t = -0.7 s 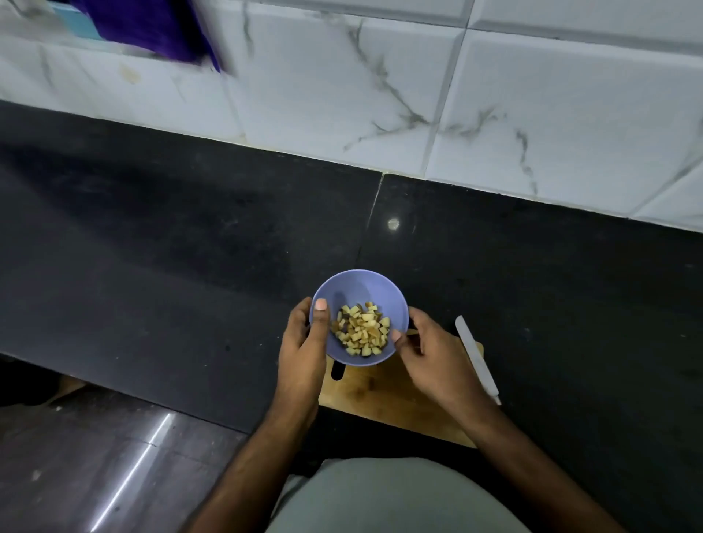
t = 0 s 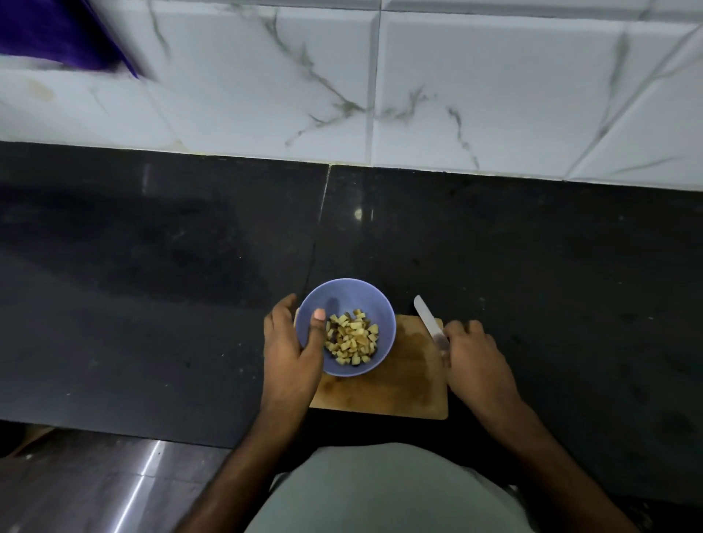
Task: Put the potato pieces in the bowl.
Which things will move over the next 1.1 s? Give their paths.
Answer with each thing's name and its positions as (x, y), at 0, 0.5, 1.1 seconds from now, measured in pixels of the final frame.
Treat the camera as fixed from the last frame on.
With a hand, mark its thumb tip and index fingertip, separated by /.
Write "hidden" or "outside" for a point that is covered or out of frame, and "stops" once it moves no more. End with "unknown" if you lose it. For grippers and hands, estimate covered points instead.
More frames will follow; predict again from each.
black-handled knife: (445, 347) (441, 352) (410, 354)
left hand: (319, 309)/(298, 295) (349, 315)/(332, 291) (346, 317)/(330, 294)
right hand: (439, 340)/(444, 330) (439, 347)/(440, 335) (408, 343)/(416, 325)

